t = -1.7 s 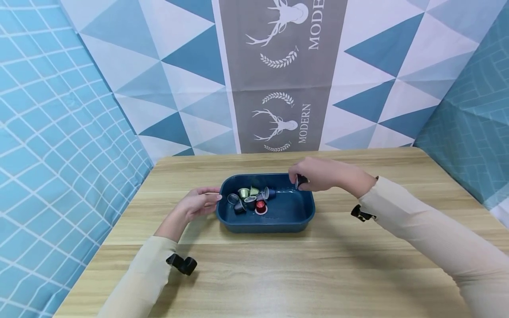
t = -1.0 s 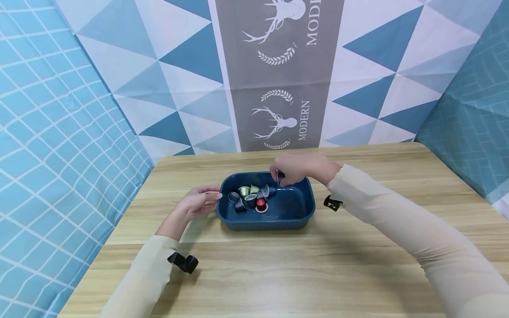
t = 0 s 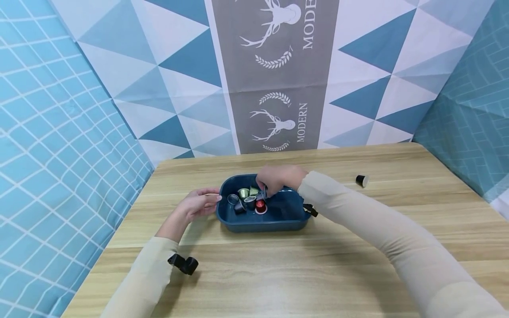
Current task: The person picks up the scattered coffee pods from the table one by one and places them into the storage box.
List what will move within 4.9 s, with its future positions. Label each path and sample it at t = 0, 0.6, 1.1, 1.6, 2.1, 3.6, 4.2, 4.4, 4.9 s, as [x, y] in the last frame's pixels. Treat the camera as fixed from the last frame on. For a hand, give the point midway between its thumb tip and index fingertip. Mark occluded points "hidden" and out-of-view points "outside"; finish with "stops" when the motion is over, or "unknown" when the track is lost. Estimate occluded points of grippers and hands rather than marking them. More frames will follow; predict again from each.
right hand: [263, 195] [263, 195] [274, 193] [285, 187] [302, 185] [353, 179] [358, 182] stops

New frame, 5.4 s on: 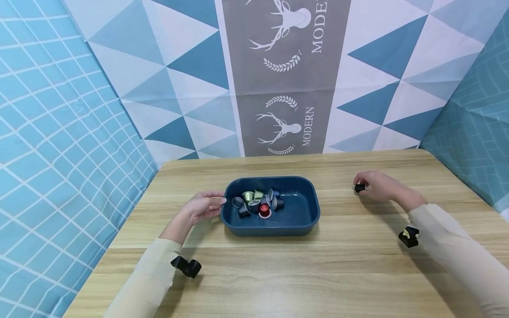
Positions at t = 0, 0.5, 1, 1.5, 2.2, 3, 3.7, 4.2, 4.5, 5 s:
black coffee pod: [360, 187] [353, 191] [348, 193] [342, 189] [334, 187] [323, 179] [301, 175] [282, 177] [273, 183] [280, 207]
right hand: [354, 190] [348, 194] [343, 195] [337, 192] [328, 191] [317, 182] [295, 184] [277, 187] [269, 192] [265, 197]

